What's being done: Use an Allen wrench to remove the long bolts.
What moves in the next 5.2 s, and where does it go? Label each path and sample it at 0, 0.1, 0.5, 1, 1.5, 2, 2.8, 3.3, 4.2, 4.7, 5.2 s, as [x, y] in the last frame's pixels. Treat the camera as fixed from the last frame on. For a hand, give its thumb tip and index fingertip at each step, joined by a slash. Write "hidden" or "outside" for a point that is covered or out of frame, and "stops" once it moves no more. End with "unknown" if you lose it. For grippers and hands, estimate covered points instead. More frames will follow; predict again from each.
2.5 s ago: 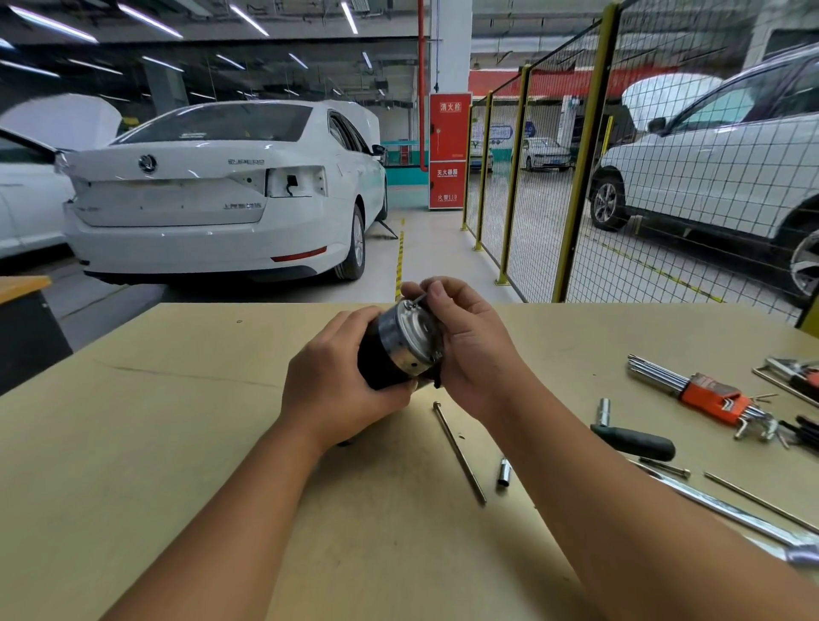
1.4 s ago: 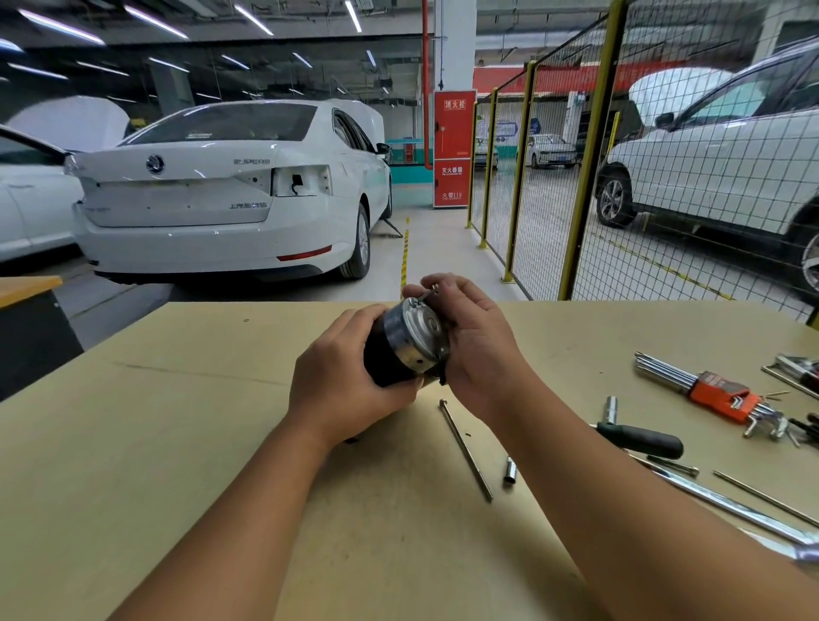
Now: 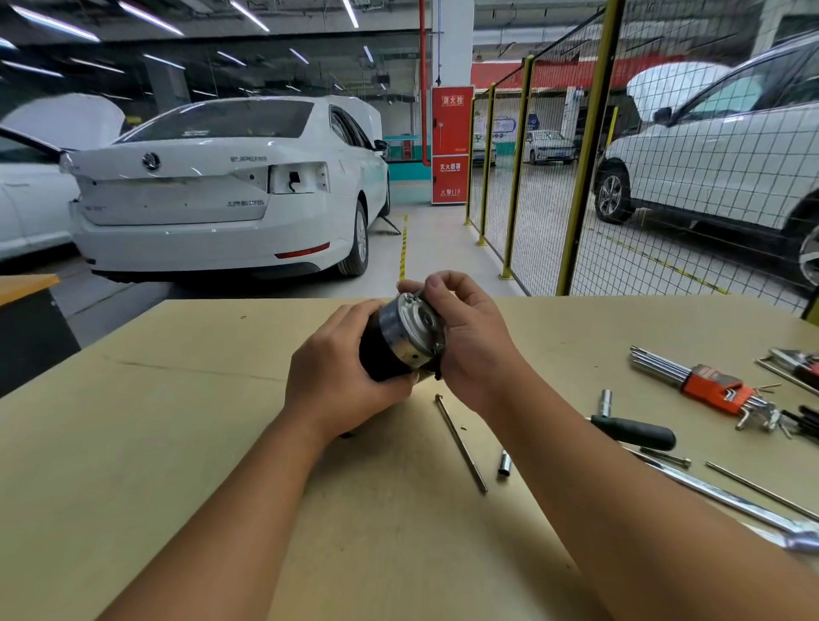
black and silver starter motor: [392, 343] [391, 342] [390, 342] [391, 343] [391, 343] [392, 343] [391, 342] [402, 355] [411, 373] [417, 386] [416, 386]
long steel bolt: [418, 294] [419, 290] [420, 290] [419, 292] [420, 290] [420, 290] [415, 290] [442, 311] [477, 340] [485, 363] [490, 363]
left hand: [418, 375]/[390, 303] [416, 373]/[388, 303] [417, 374]/[389, 304] [417, 373]/[389, 303] [417, 373]/[389, 304] [417, 374]/[390, 304] [414, 373]/[387, 305] [423, 388]/[408, 317] [431, 399]/[428, 332] [427, 411]/[437, 346] [426, 410]/[439, 346]
right hand: [422, 280]/[422, 286] [425, 280]/[416, 281] [427, 276]/[416, 278] [426, 281]/[413, 284] [425, 276]/[418, 280] [427, 282]/[417, 285] [425, 290]/[413, 282] [431, 276]/[461, 311] [495, 327]/[500, 366] [498, 353]/[495, 382] [486, 369]/[500, 352]

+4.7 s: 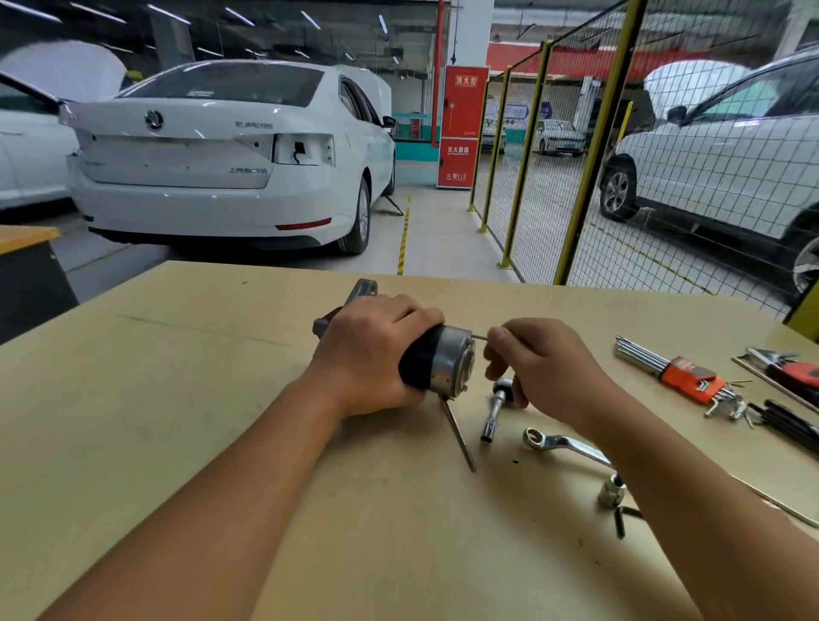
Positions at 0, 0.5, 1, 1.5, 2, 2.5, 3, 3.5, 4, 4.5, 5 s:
right hand: [491, 330]/[487, 357] [479, 344]/[494, 329] [488, 329]/[487, 347] [475, 346]/[486, 332] [485, 328]/[485, 362] [490, 337]/[493, 347] [478, 346]/[492, 337] [494, 330]/[495, 360] [501, 352]/[508, 342] [490, 360]/[496, 344] [490, 332]/[495, 362]

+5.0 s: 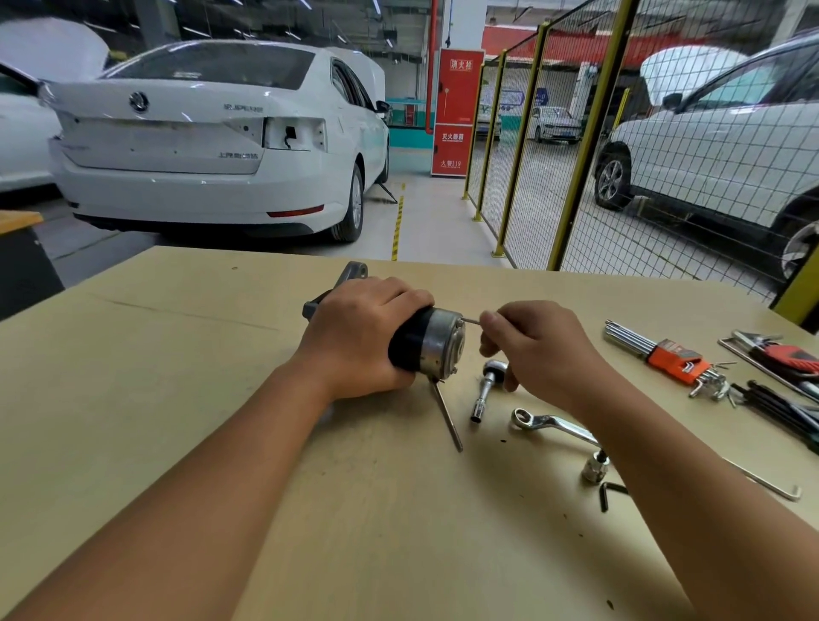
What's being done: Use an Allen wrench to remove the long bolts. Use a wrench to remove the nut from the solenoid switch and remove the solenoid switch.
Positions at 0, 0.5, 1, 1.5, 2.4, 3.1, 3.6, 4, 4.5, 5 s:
black and silver starter motor: [402, 339] [402, 339] [401, 339] [401, 339] [370, 314] [369, 317] [357, 300] [339, 303] [316, 306] [327, 324]
long steel bolt: [445, 411] [445, 411] [445, 411] [445, 411] [445, 411] [467, 398] [442, 418] [393, 435] stops
long steel bolt: [472, 320] [485, 324] [478, 322] [487, 325] [477, 366] [474, 412] [465, 415] [445, 408] stops
left hand: [409, 360]/[426, 302] [410, 360]/[426, 302] [410, 361]/[426, 301] [409, 358]/[424, 302] [386, 346]/[387, 284] [384, 345]/[386, 285] [374, 330]/[365, 263] [356, 336]/[344, 267] [339, 346]/[328, 273] [328, 367]/[340, 288]
right hand: [479, 314]/[484, 344] [483, 329]/[489, 321] [486, 308]/[488, 335] [498, 328]/[505, 340] [476, 359]/[483, 361] [457, 342]/[471, 337] [429, 382]/[460, 371] [419, 371]/[435, 304] [317, 343]/[313, 264] [394, 360]/[400, 326]

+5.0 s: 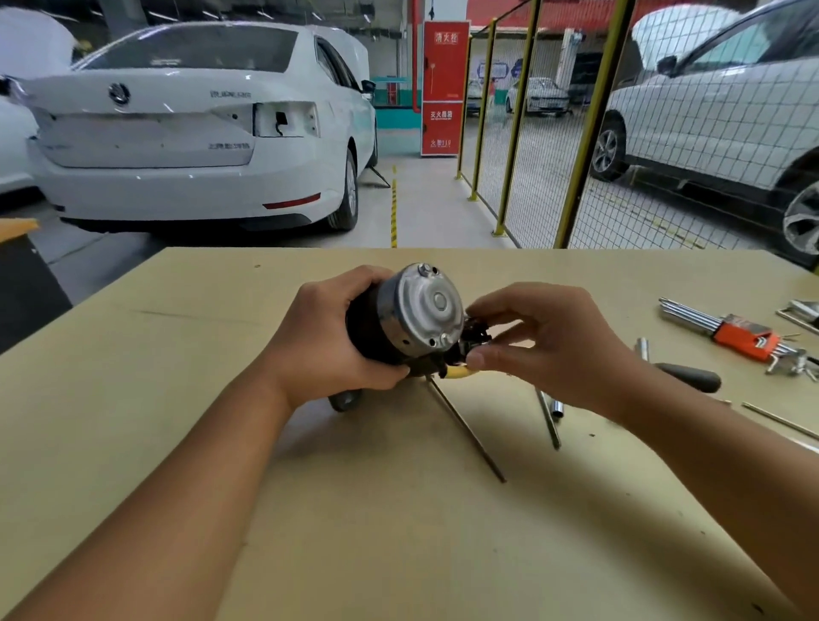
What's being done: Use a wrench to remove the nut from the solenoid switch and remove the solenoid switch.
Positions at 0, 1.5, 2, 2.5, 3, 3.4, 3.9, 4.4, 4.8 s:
black and silver starter motor: [394, 323] [437, 332] [436, 331] [436, 332] [432, 332] [442, 332] [427, 330] [414, 326] [440, 331]
ratchet with dark handle and socket: [660, 373] [599, 365] stops
silver combination wrench: outside outside outside [792, 425] [749, 418] [740, 423] stops
long offset ring wrench: [747, 439] [747, 439] [770, 447] [725, 442] stops
left hand: [398, 369]/[404, 283] [455, 384]/[447, 294] [456, 384]/[448, 290] [455, 384]/[443, 288] [448, 386]/[441, 290] [454, 388]/[457, 298] [443, 386]/[433, 289] [422, 377]/[404, 286] [446, 385]/[453, 293]
right hand: [472, 358]/[472, 320] [630, 380]/[641, 369] [653, 428]/[664, 415] [681, 406]/[686, 385] [669, 401]/[686, 391] [690, 390]/[695, 383] [747, 382]/[755, 378] outside [811, 448]/outside

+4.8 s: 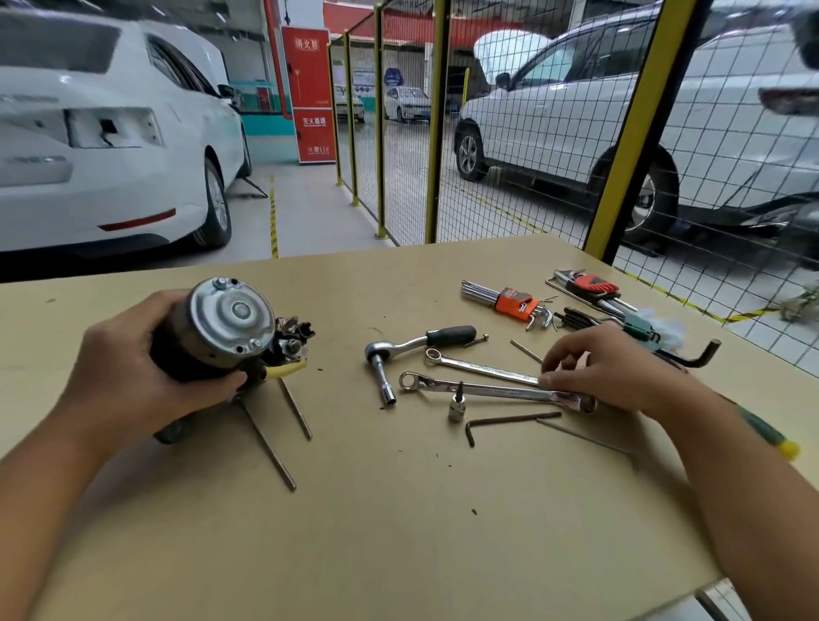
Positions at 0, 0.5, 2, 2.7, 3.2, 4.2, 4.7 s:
black and silver starter motor: [218, 341] [218, 340] [183, 339] [179, 337] [177, 336] [186, 335] [185, 335]
silver combination wrench: [496, 373] [486, 375] [341, 335] [337, 331] [314, 327] [314, 361] [306, 337]
long offset ring wrench: [496, 392] [504, 405] [445, 409] stops
left hand: [237, 392]/[221, 303] [238, 391]/[218, 300] [175, 394]/[198, 294] [174, 385]/[200, 295] [176, 388]/[199, 297] [176, 387]/[198, 308] [176, 386]/[202, 304]
right hand: [536, 382]/[544, 377] [527, 393]/[531, 392] [326, 349]/[357, 365] [309, 337]/[334, 351] [282, 323]/[303, 355] [268, 366]/[301, 397] [268, 347]/[319, 342]

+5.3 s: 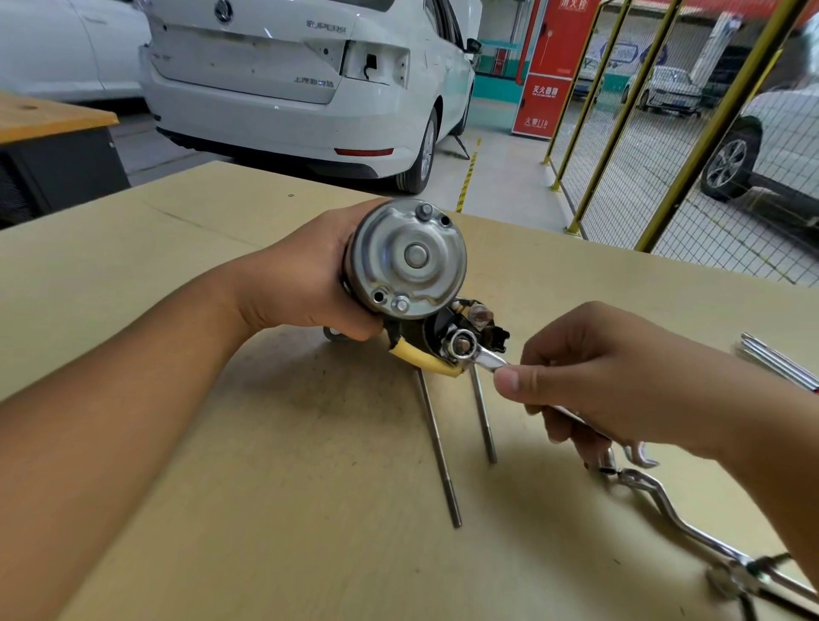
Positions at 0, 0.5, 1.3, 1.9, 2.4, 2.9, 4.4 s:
silver combination wrench: [553, 403] [553, 319] [545, 368] [543, 362] [565, 422] [567, 326] [592, 303]
left hand: [374, 328]/[428, 245] [373, 327]/[440, 243] [373, 328]/[430, 243] [371, 330]/[434, 243] [373, 327]/[446, 238] [371, 329]/[433, 238] [370, 328]/[442, 240]
right hand: [486, 374]/[534, 413] [514, 325]/[527, 336] [491, 355]/[515, 387] [507, 360]/[541, 388] [479, 384]/[515, 432] [500, 341]/[541, 343] [502, 332]/[545, 330]

